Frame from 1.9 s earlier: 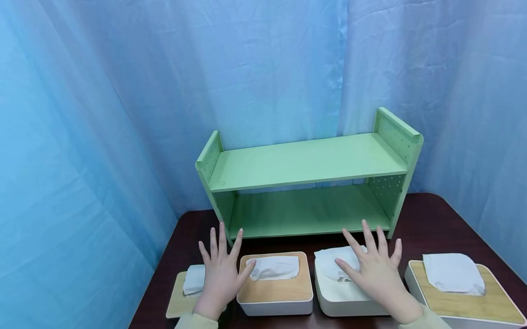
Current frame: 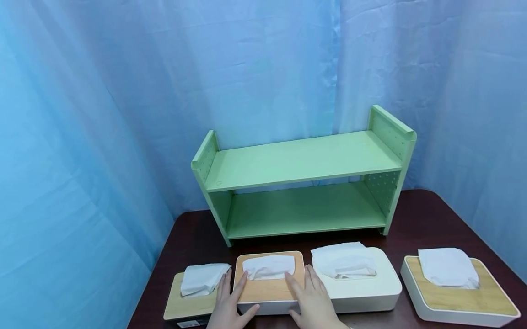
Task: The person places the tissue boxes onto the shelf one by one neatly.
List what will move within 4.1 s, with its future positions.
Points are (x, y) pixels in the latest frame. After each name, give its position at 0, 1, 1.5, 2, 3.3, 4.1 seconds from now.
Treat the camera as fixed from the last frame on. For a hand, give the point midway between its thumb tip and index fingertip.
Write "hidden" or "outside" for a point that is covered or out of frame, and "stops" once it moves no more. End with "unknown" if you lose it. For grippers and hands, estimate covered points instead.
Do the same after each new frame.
white tissue box with orange wooden lid: (270, 282) (268, 282) (268, 281) (264, 270) (276, 227) (273, 222)
left hand: (260, 286) (257, 286) (256, 285) (252, 276) (264, 229) (262, 223)
right hand: (292, 291) (287, 289) (287, 287) (285, 275) (300, 225) (295, 220)

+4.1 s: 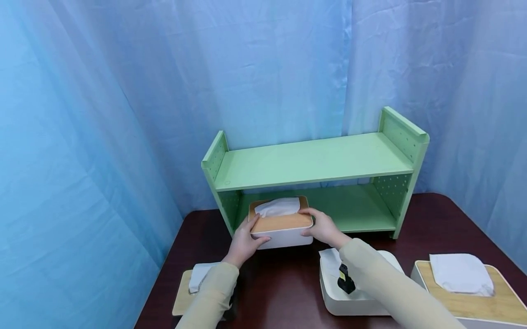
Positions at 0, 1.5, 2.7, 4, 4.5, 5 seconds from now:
white tissue box with orange wooden lid: (281, 222) (276, 215) (273, 208) (270, 204) stops
left hand: (269, 223) (275, 238) (269, 227) (270, 221) (277, 230) (293, 248)
right hand: (303, 221) (304, 239) (292, 228) (293, 218) (306, 228) (330, 243)

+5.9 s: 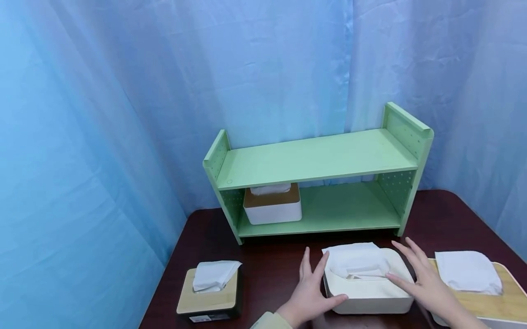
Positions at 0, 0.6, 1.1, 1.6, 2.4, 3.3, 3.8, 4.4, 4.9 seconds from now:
all-white rounded tissue box: (368, 279) (367, 278) (365, 280) (353, 281) (345, 271) (344, 236) (344, 230) (344, 222) (343, 217)
left hand: (341, 271) (350, 279) (348, 279) (335, 282) (326, 276) (327, 244) (327, 236) (325, 222) (325, 216)
right hand: (391, 255) (384, 273) (382, 275) (370, 275) (364, 273) (362, 240) (363, 233) (364, 220) (365, 215)

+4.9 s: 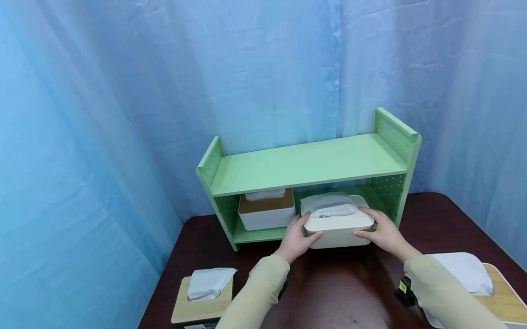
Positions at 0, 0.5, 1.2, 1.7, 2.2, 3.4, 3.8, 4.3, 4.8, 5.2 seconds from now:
all-white rounded tissue box: (337, 221) (337, 221) (337, 216) (337, 208) (336, 203) stops
left hand: (319, 220) (319, 232) (333, 242) unknown
right hand: (359, 218) (366, 233) (356, 234) (355, 221) (352, 216) (349, 249) (346, 258) (341, 263) (332, 258) (309, 256)

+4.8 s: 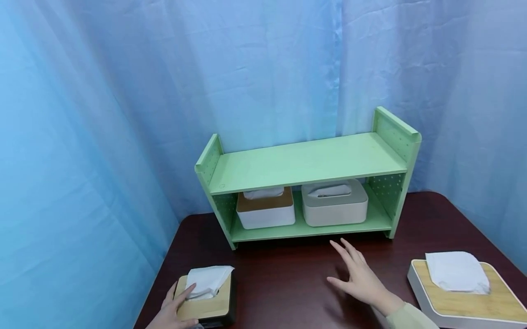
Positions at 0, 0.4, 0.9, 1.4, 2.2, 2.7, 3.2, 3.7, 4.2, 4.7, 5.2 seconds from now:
black tissue box with bamboo lid: (204, 298) (204, 298) (220, 296) (242, 291) (272, 285) (286, 286) (294, 285) (293, 286) (288, 280) (288, 270) (283, 248)
left hand: (203, 297) (204, 298) (220, 297) (243, 293) (271, 287) (277, 289) (282, 289) (281, 290) (275, 287) (272, 278) (266, 258)
right hand: (331, 257) (308, 255) (282, 273) (278, 287) (288, 285) (302, 284) (309, 285) (309, 287) (306, 283) (307, 273) (305, 252)

